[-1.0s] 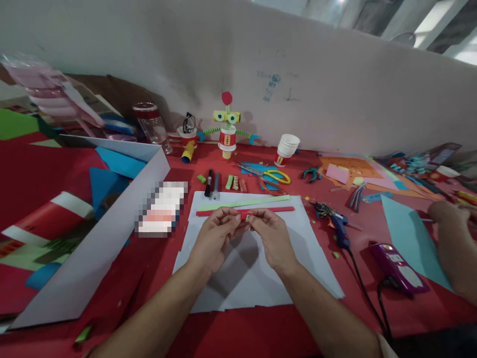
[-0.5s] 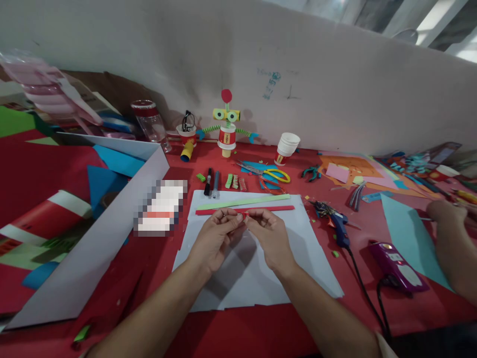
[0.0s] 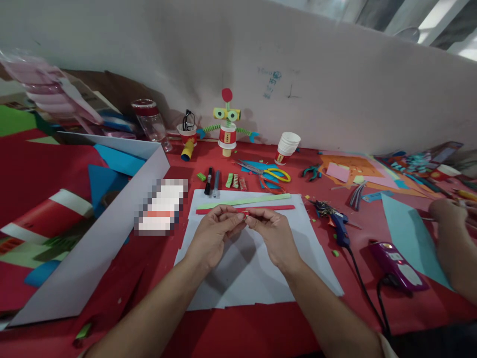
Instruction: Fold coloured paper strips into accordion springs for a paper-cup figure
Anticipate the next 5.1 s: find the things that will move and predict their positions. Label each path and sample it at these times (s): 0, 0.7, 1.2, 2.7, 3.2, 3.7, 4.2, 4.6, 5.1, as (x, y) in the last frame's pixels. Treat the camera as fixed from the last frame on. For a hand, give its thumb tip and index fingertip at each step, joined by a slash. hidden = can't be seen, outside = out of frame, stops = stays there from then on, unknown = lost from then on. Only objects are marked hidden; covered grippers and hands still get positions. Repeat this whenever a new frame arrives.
red accordion-folded paper strip: (245, 214) (226, 209) hidden (225, 224) hidden hidden hidden hidden (237, 219)
left hand: (244, 215)/(233, 212) (233, 216)/(233, 212) (224, 237)/(235, 236) (221, 229)/(227, 208) (222, 230)/(234, 222) (224, 229)/(235, 221) (219, 230)/(235, 212) (215, 252)/(238, 216) (228, 235)/(231, 206)
right hand: (245, 219)/(246, 210) (249, 219)/(246, 203) (244, 226)/(236, 218) (235, 235)/(223, 234) (236, 232)/(229, 235) (237, 230)/(229, 233) (238, 229)/(226, 233) (237, 234)/(230, 238) (240, 220)/(235, 214)

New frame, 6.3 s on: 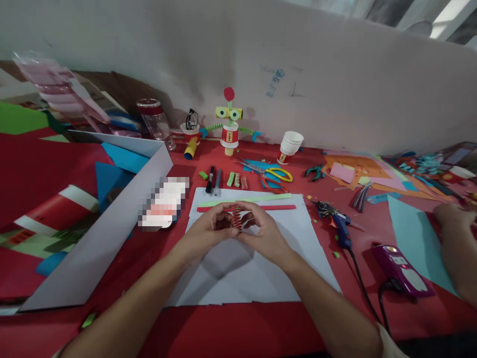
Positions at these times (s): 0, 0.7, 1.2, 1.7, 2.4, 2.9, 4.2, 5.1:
red accordion-folded paper strip: (237, 219) (239, 222) (235, 220) (238, 219) (253, 182) stops
long light green paper strip: (247, 199) (247, 199) (247, 199) (247, 199) (247, 199) (247, 199) (268, 197) (249, 201)
left hand: (238, 228)/(239, 206) (235, 219)/(239, 208) (233, 218)/(236, 207) (233, 217)/(237, 209) (230, 222)/(237, 206) (215, 215)/(223, 210) (225, 213)/(224, 211) (209, 201)/(209, 198)
right hand: (233, 232)/(235, 205) (236, 227)/(237, 217) (228, 243)/(234, 201) (237, 228)/(236, 205) (249, 187)/(247, 175) (247, 221)/(239, 222) (263, 203)/(258, 207) (288, 197)/(294, 200)

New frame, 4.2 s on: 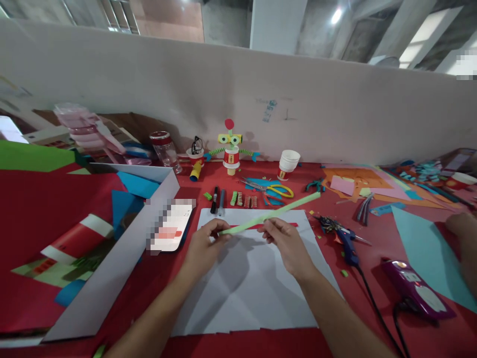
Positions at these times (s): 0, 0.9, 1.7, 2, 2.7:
long light green paper strip: (270, 215) (252, 220) stops
left hand: (229, 233)/(229, 232) (214, 222)/(214, 219) (232, 238)/(230, 223) (230, 236)/(229, 224) (231, 239)/(236, 230)
right hand: (265, 222)/(261, 225) (289, 214)/(295, 217) (272, 226)/(267, 221) (261, 233)/(257, 225) (269, 229)/(260, 224)

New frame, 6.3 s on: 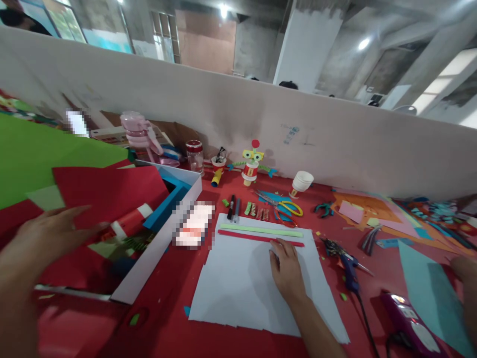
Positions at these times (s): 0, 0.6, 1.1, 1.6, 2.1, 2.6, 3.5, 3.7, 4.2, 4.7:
blue paper rectangle: hidden (275, 197) (271, 196) (269, 195) (270, 186) (265, 198) (262, 243) (264, 231) (263, 238) (263, 239)
right hand: (274, 252)/(269, 241) (283, 207)/(280, 211) unknown

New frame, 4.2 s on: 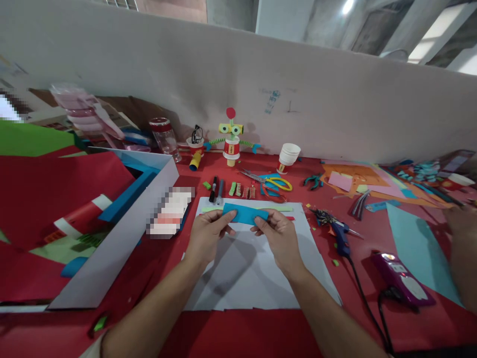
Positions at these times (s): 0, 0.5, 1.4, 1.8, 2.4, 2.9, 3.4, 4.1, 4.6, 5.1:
blue paper rectangle: (245, 215) (246, 216) (245, 220) (240, 236) (216, 207) (210, 198) (193, 193) (198, 194) (213, 198) (209, 199)
scissors with yellow and red handles: (265, 181) (265, 181) (265, 181) (265, 181) (263, 181) (269, 176) (250, 236) (245, 241) (245, 238) (250, 231)
left hand: (237, 212)/(232, 219) (235, 211)/(231, 220) (241, 218)/(238, 217) (241, 234)/(242, 236) (218, 202)/(217, 206) (214, 201)/(211, 205) (194, 195)/(190, 197) (199, 196)/(195, 199) (216, 202)/(210, 209) (213, 202)/(207, 207)
right hand: (257, 217)/(257, 216) (258, 216)/(257, 218) (252, 222)/(256, 213) (247, 236)/(245, 228) (275, 193)/(270, 184) (278, 185)/(269, 173) (259, 242)/(240, 238) (254, 239)/(234, 244) (258, 232)/(233, 241) (266, 226)/(242, 242)

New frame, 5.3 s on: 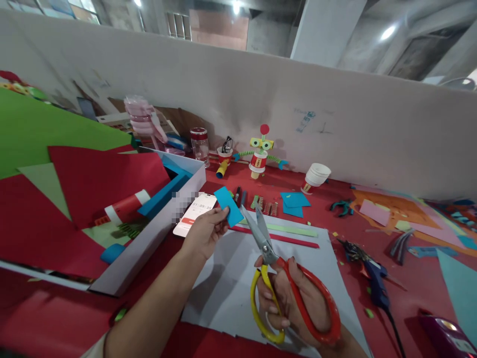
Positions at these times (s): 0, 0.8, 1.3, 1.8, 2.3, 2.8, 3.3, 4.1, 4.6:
blue paper rectangle: (229, 206) (224, 204) (247, 223) (248, 228) (249, 230) (252, 245) (248, 252) (267, 246) (259, 258)
scissors with yellow and red handles: (270, 258) (265, 262) (272, 257) (268, 257) (270, 258) (298, 232) (291, 199) stops
left hand: (230, 208)/(224, 213) (225, 204)/(219, 208) (249, 227)/(245, 227) (245, 218)/(236, 225) (247, 223)/(237, 226) (254, 234)/(244, 241) (251, 240)/(246, 245) (263, 247)/(270, 232) (253, 247)/(257, 247)
right hand: (292, 253)/(260, 263) (284, 259)/(257, 265) (293, 252)/(258, 263) (292, 253)/(258, 263) (293, 252)/(260, 267) (292, 243)/(290, 231) (292, 202)/(289, 195) (282, 246)/(281, 233) (278, 264)/(264, 257)

